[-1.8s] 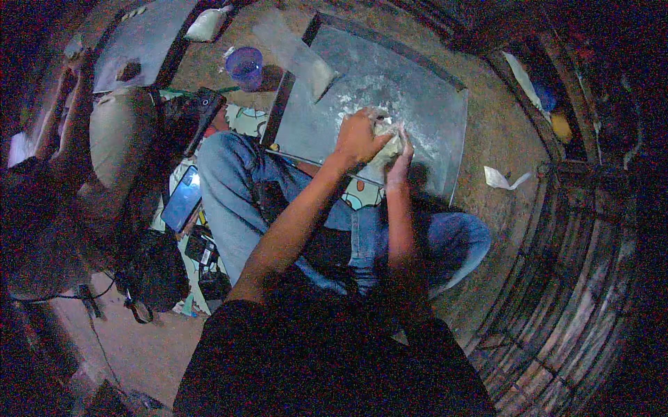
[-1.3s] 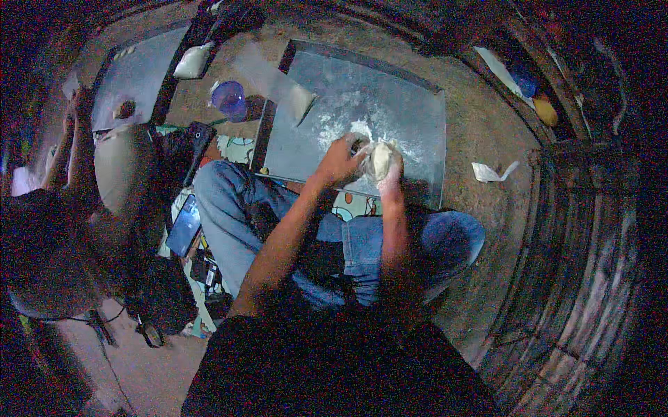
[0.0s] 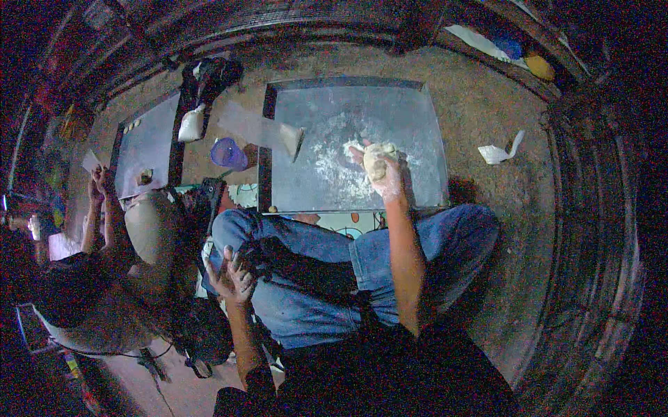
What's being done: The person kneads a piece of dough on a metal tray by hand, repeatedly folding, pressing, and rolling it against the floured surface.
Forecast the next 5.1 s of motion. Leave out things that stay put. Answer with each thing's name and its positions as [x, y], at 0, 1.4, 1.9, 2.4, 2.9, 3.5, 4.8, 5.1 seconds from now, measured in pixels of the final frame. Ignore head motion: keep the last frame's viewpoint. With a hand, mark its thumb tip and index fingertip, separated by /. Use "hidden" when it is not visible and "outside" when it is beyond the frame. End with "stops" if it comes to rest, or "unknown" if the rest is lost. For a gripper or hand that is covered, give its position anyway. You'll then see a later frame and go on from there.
lump of pale dough: [377, 161] [352, 155] [358, 148] [364, 145] [363, 145] [364, 145] [360, 146] [373, 148]
left hand: [206, 261]/[227, 249] [316, 186]/[316, 180] [322, 202]/[319, 192] [319, 198]/[315, 193] [261, 205]/[270, 205] [201, 307]/[209, 303] [329, 181]/[327, 176] [332, 179]/[328, 172]
right hand: [377, 155]/[368, 142] [346, 174]/[355, 145] [356, 154]/[353, 125] [366, 159]/[368, 131] [365, 156]/[365, 134] [364, 159]/[361, 133] [359, 154]/[355, 142] [378, 137]/[373, 140]

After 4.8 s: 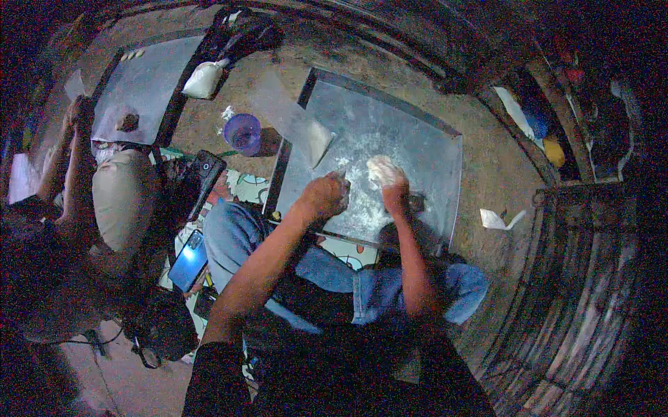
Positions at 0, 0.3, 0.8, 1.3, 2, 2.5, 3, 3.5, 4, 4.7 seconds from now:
lump of pale dough: [380, 169] [390, 175] [372, 175] [360, 167] [364, 170] [361, 175] [375, 182] [366, 177] [356, 176] [362, 177]
left hand: [341, 197]/[339, 190] [345, 196]/[342, 187] [363, 186]/[361, 169] [352, 167]/[352, 160] [357, 160]/[358, 160] [350, 177]/[354, 177] [365, 179]/[362, 152] [360, 194]/[364, 176] [352, 186]/[358, 177] [354, 175]/[355, 180]
right hand: [376, 177]/[375, 162] [401, 167]/[392, 166] [370, 170]/[379, 160] [367, 171]/[373, 153] [376, 165]/[376, 160] [367, 168]/[367, 159] [394, 171]/[388, 169] [375, 173]/[386, 159] [360, 170]/[360, 156] [354, 184]/[353, 168]

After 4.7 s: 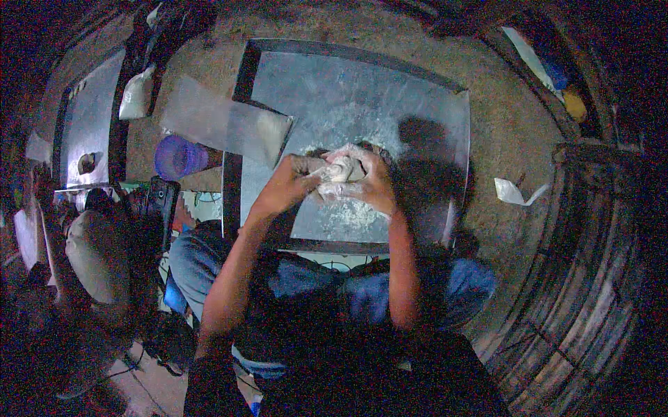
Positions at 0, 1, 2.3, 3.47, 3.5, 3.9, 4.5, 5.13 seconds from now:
lump of pale dough: [339, 173] [320, 168] [376, 157] [374, 155] [377, 161] [361, 184] [375, 190] [370, 200]
left hand: [327, 174]/[331, 176] [308, 153]/[307, 143] [333, 164]/[334, 152] [339, 164]/[340, 158] [339, 164]/[340, 158] [335, 158]/[336, 153] [327, 171]/[327, 155] [323, 178]/[323, 161]
right hand: [328, 187]/[328, 160] [317, 179]/[316, 148] [368, 160]/[373, 137] [365, 175]/[370, 157] [364, 170]/[371, 155] [342, 176]/[350, 173] [379, 214]/[378, 203] [374, 207]/[379, 200]

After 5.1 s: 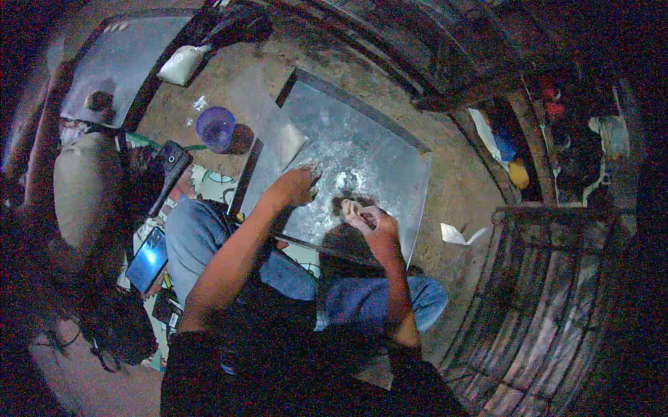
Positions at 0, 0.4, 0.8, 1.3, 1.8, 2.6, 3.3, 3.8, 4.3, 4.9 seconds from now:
lump of pale dough: [353, 213] [347, 214] [336, 192] [348, 194] [355, 175] [330, 213] [332, 195] [333, 183] [328, 210] [334, 172]
right hand: [355, 219]/[359, 214] [334, 226]/[342, 197] [317, 207]/[325, 182] [345, 185]/[350, 186] [344, 183]/[365, 165] [315, 234]/[319, 209] unknown

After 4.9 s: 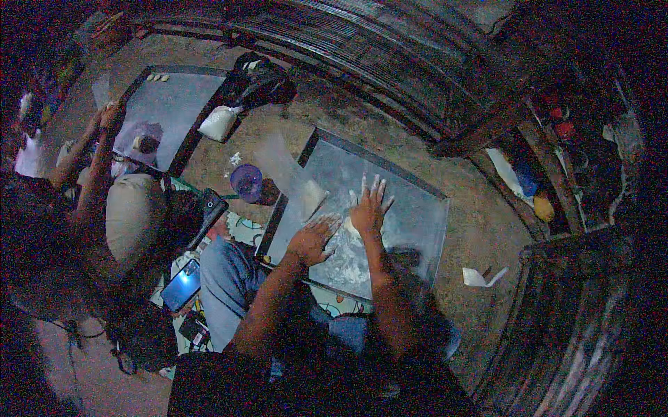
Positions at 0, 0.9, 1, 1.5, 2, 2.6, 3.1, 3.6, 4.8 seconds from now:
lump of pale dough: [356, 222] [346, 259] [351, 254] [348, 249] [340, 248] [356, 245] [339, 247] stops
left hand: [332, 250]/[338, 220] [330, 243]/[335, 219] [330, 243]/[335, 219] [354, 238]/[356, 236] [348, 228]/[352, 229] [368, 246]/[370, 234] [348, 230]/[349, 226] [321, 204]/[330, 208] [333, 208]/[339, 212]
right hand: [353, 195]/[367, 179] [356, 273]/[360, 249] [357, 266]/[364, 247] [369, 246]/[371, 237] [343, 249]/[346, 235] [337, 266]/[353, 238] [326, 276]/[344, 239] [329, 281]/[337, 248] [356, 262]/[360, 252]

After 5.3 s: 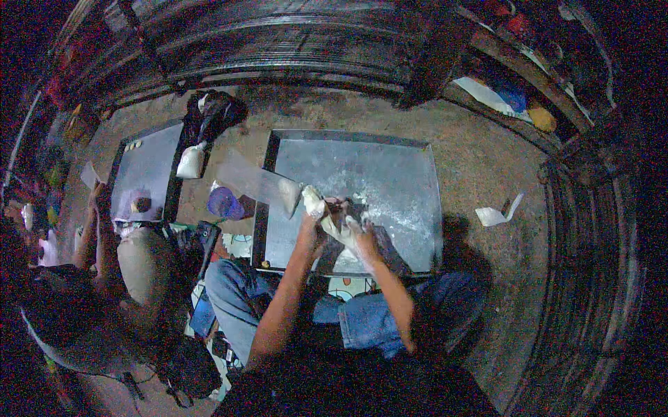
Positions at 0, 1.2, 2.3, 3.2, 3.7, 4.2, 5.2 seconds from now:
lump of pale dough: [331, 221] [352, 224] [357, 230] [344, 229] [349, 226] [337, 219] [349, 230]
left hand: [313, 202]/[326, 199] [315, 232]/[317, 220] [338, 244]/[340, 235] [334, 246]/[331, 233] [351, 244]/[344, 227] [341, 220]/[339, 207] [343, 232]/[346, 221]
right hand: [335, 223]/[336, 217] [388, 222]/[387, 215] [376, 220]/[387, 214] [353, 242]/[344, 227] [352, 234]/[351, 219] [348, 218]/[349, 210] [355, 214]/[366, 212]

